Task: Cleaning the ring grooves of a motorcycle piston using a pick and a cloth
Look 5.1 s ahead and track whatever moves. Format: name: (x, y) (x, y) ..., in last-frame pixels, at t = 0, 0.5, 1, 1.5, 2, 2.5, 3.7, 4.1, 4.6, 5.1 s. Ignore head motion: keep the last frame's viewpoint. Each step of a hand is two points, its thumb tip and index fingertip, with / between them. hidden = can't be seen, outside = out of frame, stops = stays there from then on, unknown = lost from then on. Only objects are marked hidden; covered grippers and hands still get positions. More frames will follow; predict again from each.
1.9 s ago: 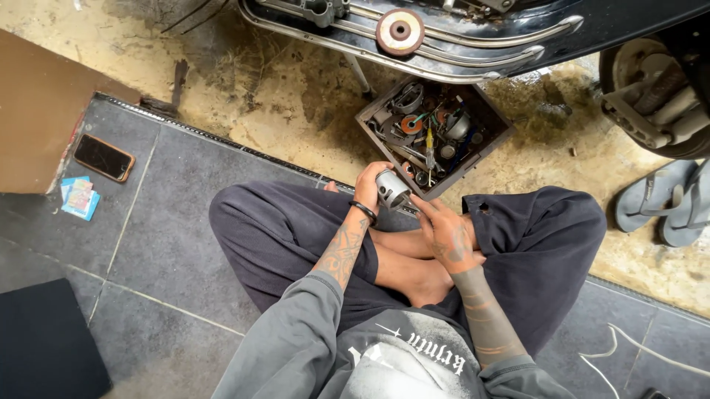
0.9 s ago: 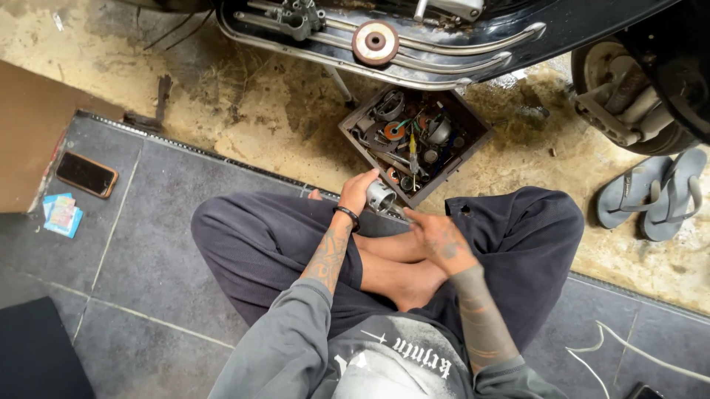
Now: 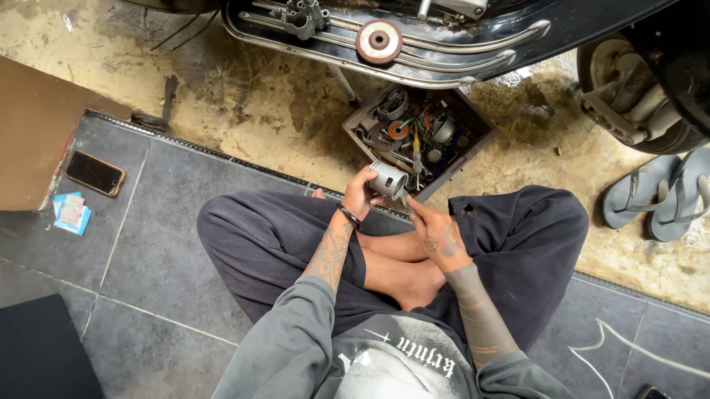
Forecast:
silver motorcycle piston: (387, 181) (381, 186) (387, 187) (375, 182) (367, 186) (369, 179) (373, 175) (365, 172) (359, 174) (371, 180)
clear and blue toothbrush: (407, 199) (406, 204) (401, 209) (407, 206) (393, 216) (407, 205) (406, 198) (393, 198) (396, 206) (402, 195)
left hand: (379, 172)/(382, 169) (376, 161)/(380, 172) (383, 164)/(388, 165) (369, 166)/(376, 158) (362, 173)/(372, 160) (355, 162)/(363, 154) (365, 157)/(370, 165) (352, 157)/(351, 166) (342, 155)/(346, 167) (355, 163)/(358, 164)
right hand: (413, 216)/(406, 198) (424, 222)/(415, 209) (413, 225)/(400, 210) (428, 225)/(412, 210) (407, 230)/(394, 216) (421, 218)/(409, 202) (408, 221)/(406, 195) (400, 229)/(396, 196) (412, 237)/(402, 211) (408, 215)/(407, 188)

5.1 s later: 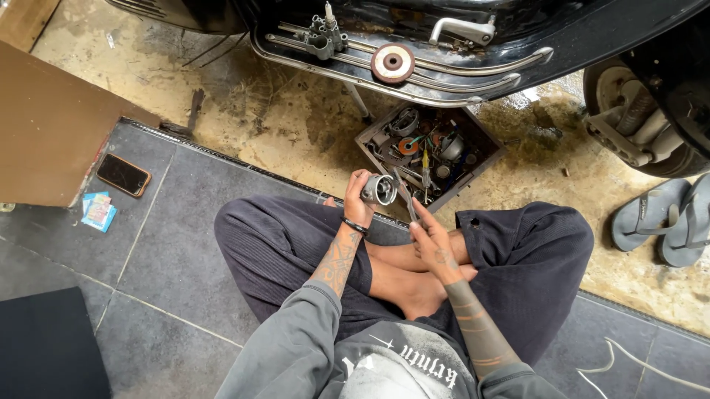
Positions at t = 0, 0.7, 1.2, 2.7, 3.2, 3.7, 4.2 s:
clear and blue toothbrush: (409, 204) (403, 209) (407, 208) (432, 200) (427, 205) (420, 210) (414, 207)
left hand: (365, 173)/(368, 174) (364, 171)/(365, 174) (367, 170)/(372, 176) (375, 177)/(381, 179) stops
right hand: (414, 224)/(414, 198) (407, 225)/(405, 198) (417, 221)/(409, 204) (431, 200)/(443, 205) (426, 205)/(438, 206) (421, 211)/(429, 214) (415, 209)/(422, 211)

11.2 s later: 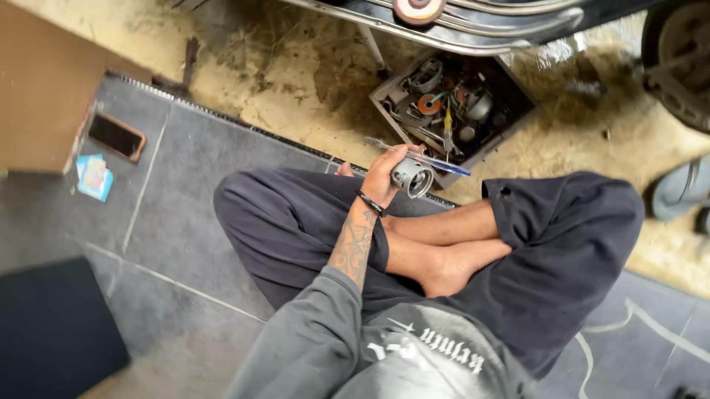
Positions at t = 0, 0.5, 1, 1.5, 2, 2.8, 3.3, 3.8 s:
silver motorcycle piston: (412, 177) (413, 181) (474, 101) (443, 131) (323, 134) (384, 83) (333, 96) (335, 143)
clear and blue toothbrush: (419, 157) (419, 155) (488, 68) (458, 104) (330, 106) (390, 54) (337, 65) (344, 115)
left hand: (404, 146)/(416, 145) (397, 148)/(413, 144) (459, 61)/(478, 57) (436, 90)/(455, 89) (306, 94)/(325, 89) (372, 48)/(383, 43) (317, 55)/(334, 54) (332, 101)/(346, 100)

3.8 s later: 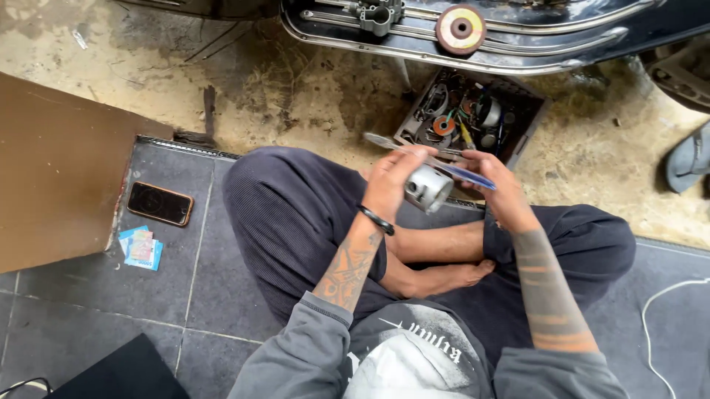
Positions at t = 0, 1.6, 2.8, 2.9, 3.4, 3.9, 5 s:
silver motorcycle piston: (427, 188) (423, 236) (439, 193) (432, 177) (425, 163) (413, 165) (406, 179)
clear and blue toothbrush: (433, 162) (439, 217) (504, 166) (500, 171) (469, 172) (435, 184) (427, 194)
left hand: (421, 151)/(430, 146) (425, 191)/(440, 194) (437, 165)/(444, 166) (429, 152)/(438, 152) (430, 152)/(430, 135) (416, 148)/(421, 146) (408, 158)/(418, 159)

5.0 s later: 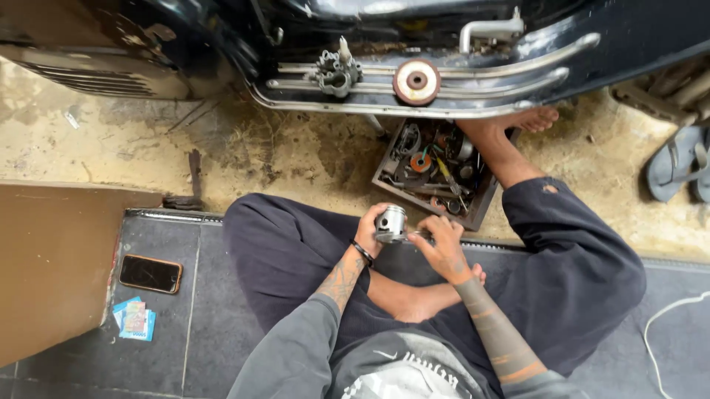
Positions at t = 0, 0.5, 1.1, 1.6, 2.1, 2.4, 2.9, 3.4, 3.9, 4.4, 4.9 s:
clear and blue toothbrush: (413, 235) (418, 231) (425, 217) (428, 212) (429, 217) (423, 221) (428, 226) (416, 226) (416, 231) (415, 227) (417, 222)
right hand: (413, 229)/(424, 227) (415, 228)/(427, 224) (420, 223)/(431, 224) (422, 216)/(434, 218) (423, 221)/(433, 221) (424, 223)/(434, 225) (420, 221)/(432, 215) (418, 225)/(432, 222) (414, 225)/(430, 228) (415, 225)/(429, 227) (418, 220)/(430, 224)

